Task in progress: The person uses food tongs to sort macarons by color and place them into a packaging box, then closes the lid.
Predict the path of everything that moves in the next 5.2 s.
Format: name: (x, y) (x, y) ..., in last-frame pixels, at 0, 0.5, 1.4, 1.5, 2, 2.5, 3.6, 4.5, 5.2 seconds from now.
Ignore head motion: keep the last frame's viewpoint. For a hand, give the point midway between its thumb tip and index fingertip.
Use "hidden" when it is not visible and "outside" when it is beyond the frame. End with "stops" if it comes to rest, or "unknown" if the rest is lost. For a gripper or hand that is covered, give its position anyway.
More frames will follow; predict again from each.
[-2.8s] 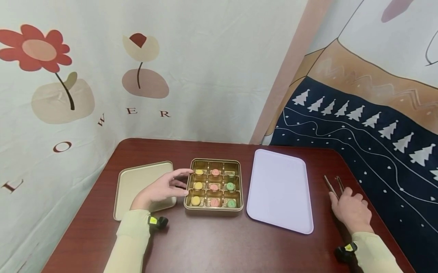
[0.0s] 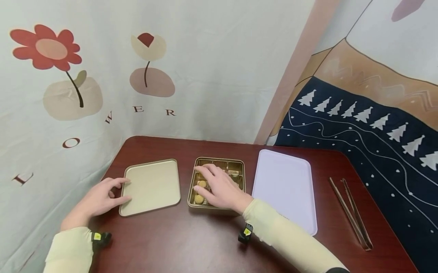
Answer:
square gold tin lid: (151, 187) (149, 187) (145, 183) (144, 178) (152, 174) (191, 168) (222, 175) (220, 176) (223, 162)
left hand: (123, 192) (120, 192) (112, 184) (110, 180) (118, 172) (158, 165) (189, 170) (184, 170) (186, 161)
right hand: (188, 178) (187, 180) (189, 178) (190, 177) (193, 175) (210, 167) (242, 170) stops

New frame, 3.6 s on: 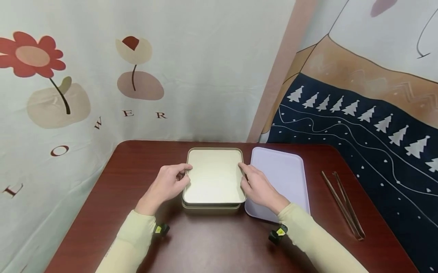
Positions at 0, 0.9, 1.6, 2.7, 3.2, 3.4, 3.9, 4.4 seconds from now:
square gold tin lid: (214, 175) (213, 176) (214, 162) (213, 178) stops
left hand: (182, 172) (176, 172) (178, 163) (182, 167) (182, 171) stops
right hand: (235, 169) (235, 172) (235, 169) (232, 174) stops

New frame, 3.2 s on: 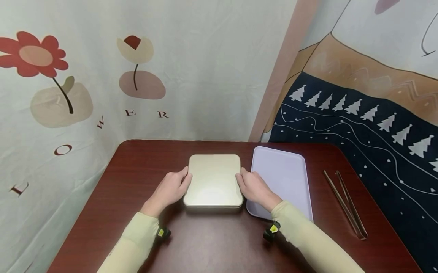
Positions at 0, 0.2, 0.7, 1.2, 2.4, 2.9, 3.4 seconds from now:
left hand: (183, 170) (183, 171) (184, 171) (183, 171) (204, 165) (200, 163) (193, 173)
right hand: (232, 174) (232, 176) (232, 178) (232, 176) (212, 166) (211, 166) (218, 175)

